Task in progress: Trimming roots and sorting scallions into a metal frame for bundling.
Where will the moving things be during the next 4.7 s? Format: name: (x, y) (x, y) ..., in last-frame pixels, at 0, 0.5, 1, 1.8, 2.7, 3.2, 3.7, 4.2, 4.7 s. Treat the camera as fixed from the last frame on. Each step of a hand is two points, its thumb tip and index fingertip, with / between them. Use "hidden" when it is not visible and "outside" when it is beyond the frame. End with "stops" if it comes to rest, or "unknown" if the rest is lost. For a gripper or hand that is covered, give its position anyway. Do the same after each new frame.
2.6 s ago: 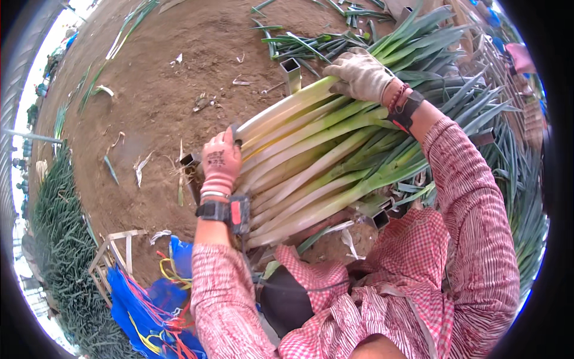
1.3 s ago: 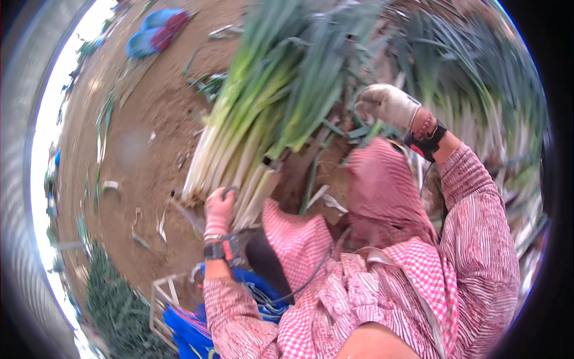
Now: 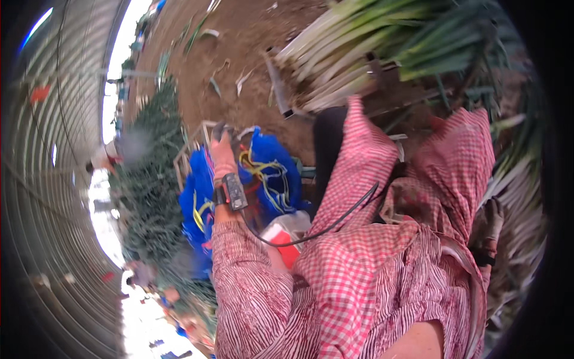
blue mesh bag with red drawstring: hidden hidden (282, 197) (317, 223) (298, 275) (198, 243) (157, 172) (260, 135) (382, 137)
left hand: (222, 128)/(220, 121) (293, 216)/(282, 213) (301, 212)/(289, 205) (282, 212)/(288, 210) (239, 285)/(242, 285) (122, 238)/(109, 232) (54, 272)/(36, 241) (122, 223)/(127, 219) (333, 116)/(327, 98)
right hand: (490, 200)/(491, 193) (537, 123)/(534, 106) (523, 108)/(517, 99) (513, 111)/(508, 102) (496, 135)/(490, 133) (484, 125)/(478, 119) (346, 113)/(320, 46) (315, 47)/(289, 35) (379, 149)/(353, 148)

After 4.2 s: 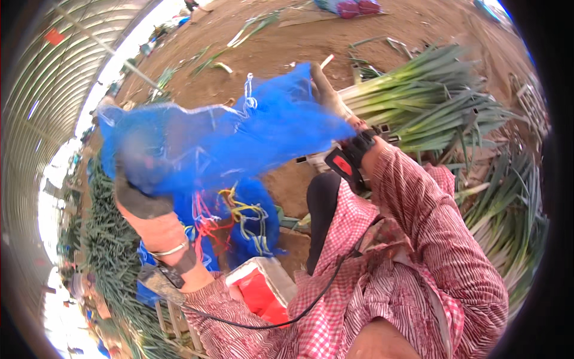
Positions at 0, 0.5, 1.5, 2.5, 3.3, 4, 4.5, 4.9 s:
blue mesh bag with red drawstring: (238, 135) (332, 163) (445, 33) (361, 64) (504, 161) (392, 339) hidden hidden
left hand: (120, 156)/(127, 152) (295, 153)/(295, 140) (327, 99)/(319, 90) (334, 108)/(326, 98) (321, 102)/(314, 96) (379, 129)/(378, 129) (389, 159)/(383, 160) (417, 152)/(413, 155)
right hand: (290, 93)/(277, 83) (312, 156)/(296, 157) (468, 44)/(460, 32) (395, 76)/(389, 70) (524, 195)/(526, 180) (393, 334)/(400, 331) (469, 269)/(472, 271) (500, 285)/(504, 286)

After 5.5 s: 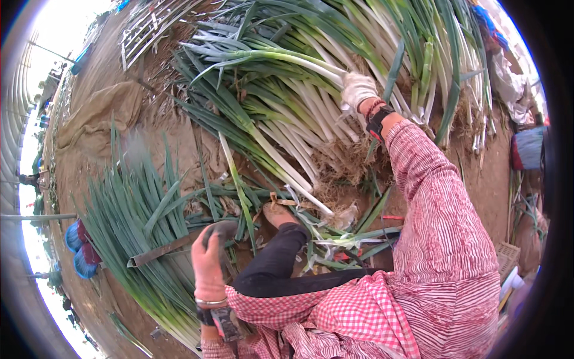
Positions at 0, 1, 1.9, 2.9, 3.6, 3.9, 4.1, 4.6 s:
small bunch of scallions: (291, 59) (256, 132) (246, 129) (236, 133) (260, 137) (256, 133) (253, 133) (262, 128)
left hand: (213, 233)/(218, 224) (268, 189)/(278, 188) (253, 202)/(257, 200) (273, 195)/(284, 190) (288, 196)/(301, 194) (282, 197)/(293, 193) (278, 196)/(289, 192) (279, 206)/(293, 199)
right hand: (343, 87)/(343, 83) (288, 213)/(280, 203) (275, 181)/(276, 182) (351, 119)/(355, 112) (318, 217)/(315, 211) (381, 138)/(385, 132) (361, 160)/(368, 153) (305, 173)/(299, 170)

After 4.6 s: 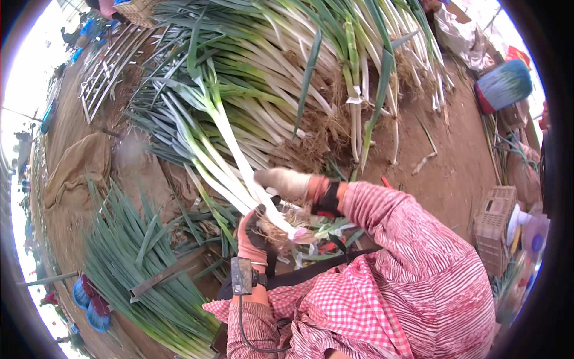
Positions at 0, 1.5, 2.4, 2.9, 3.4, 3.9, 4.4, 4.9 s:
small bunch of scallions: (220, 148) (218, 170) (157, 227) (113, 348) (165, 330) (195, 341) (194, 337) (187, 332)
left hand: (244, 213)/(255, 205) (255, 221)/(251, 210) (233, 303)/(182, 303) outside outside/(197, 358) outside outside (209, 357)/outside
right hand: (257, 178)/(254, 177) (227, 184)/(231, 177) (158, 264)/(152, 269) outside (181, 356)/(190, 352) outside (182, 347)/(169, 344) (190, 339)/(176, 345)

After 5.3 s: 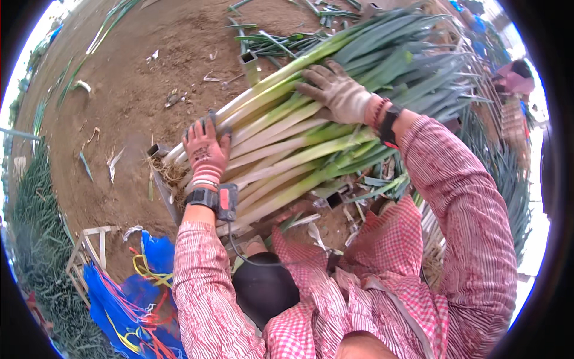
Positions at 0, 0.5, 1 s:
right hand: (314, 112)/(293, 84) (329, 117)/(322, 87) (329, 137)/(320, 124)

